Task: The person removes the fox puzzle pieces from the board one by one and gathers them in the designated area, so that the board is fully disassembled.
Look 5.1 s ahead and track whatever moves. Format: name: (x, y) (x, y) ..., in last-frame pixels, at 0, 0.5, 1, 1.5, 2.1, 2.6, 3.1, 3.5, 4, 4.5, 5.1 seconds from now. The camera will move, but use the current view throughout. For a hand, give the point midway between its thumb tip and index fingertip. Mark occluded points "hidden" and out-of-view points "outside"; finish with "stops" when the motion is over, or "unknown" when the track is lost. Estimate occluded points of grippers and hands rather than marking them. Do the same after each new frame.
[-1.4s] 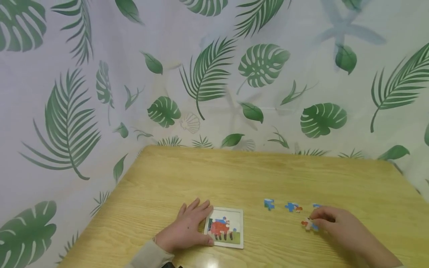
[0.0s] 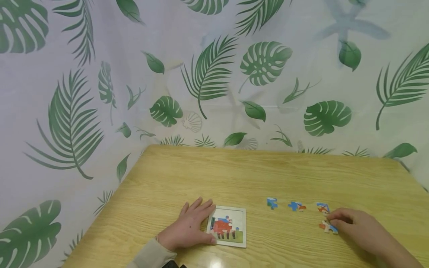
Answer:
right hand: (324, 211) (323, 210) (313, 209) (287, 210) (251, 213) (236, 214) (233, 216) (232, 215) (232, 215) (231, 214) (232, 211)

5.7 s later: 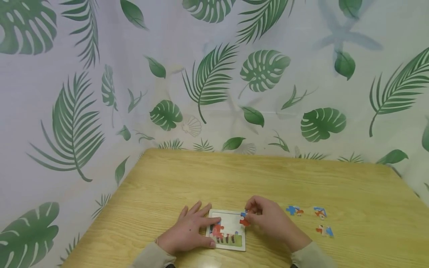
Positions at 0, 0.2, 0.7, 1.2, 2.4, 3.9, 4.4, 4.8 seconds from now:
red puzzle piece with blue top: (245, 219) (256, 220) (274, 221) (293, 223) (299, 230) hidden hidden (300, 230)
right hand: (249, 206) (259, 207) (275, 208) (290, 209) (295, 216) (275, 208) (258, 210) (246, 212)

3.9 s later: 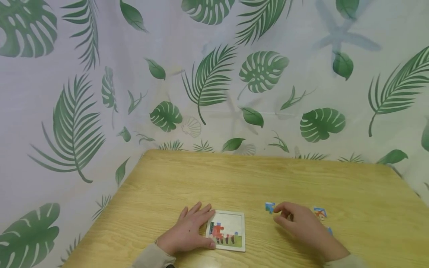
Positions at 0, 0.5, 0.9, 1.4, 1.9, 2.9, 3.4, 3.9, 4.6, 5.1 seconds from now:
right hand: (274, 208) (257, 211) (246, 213) (230, 216) (222, 219) stops

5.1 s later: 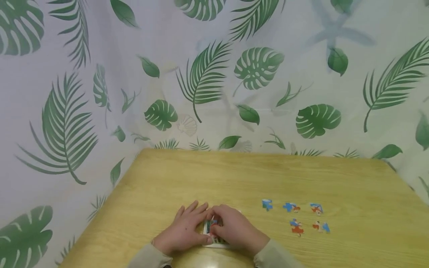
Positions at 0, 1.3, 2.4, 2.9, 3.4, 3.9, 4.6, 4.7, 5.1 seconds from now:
red puzzle piece with dark green edge: (212, 226) (266, 218) (267, 219) stops
right hand: (216, 218) (267, 207) (268, 210) (262, 209) (245, 217) (237, 225) stops

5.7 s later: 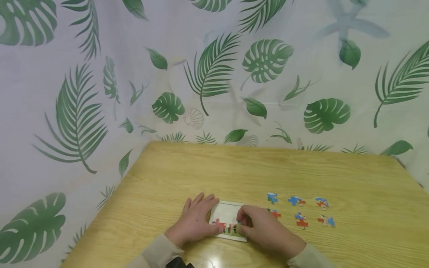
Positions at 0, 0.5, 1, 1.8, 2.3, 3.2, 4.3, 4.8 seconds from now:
green corner puzzle piece: (239, 229) (253, 223) (283, 221) (331, 239) (335, 244) stops
right hand: (242, 217) (257, 211) (284, 209) (325, 222) (328, 228) (326, 225) (309, 212) (293, 208)

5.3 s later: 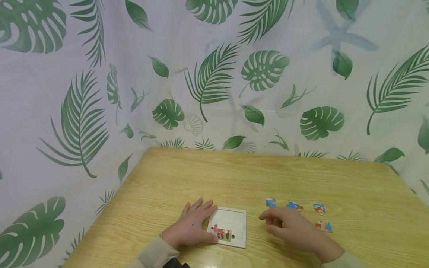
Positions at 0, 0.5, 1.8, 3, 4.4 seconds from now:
fox legs puzzle piece: (226, 234) (226, 234) (227, 234) (226, 233) (287, 234)
right hand: (264, 215) (244, 219) (231, 228) (233, 222) (287, 223)

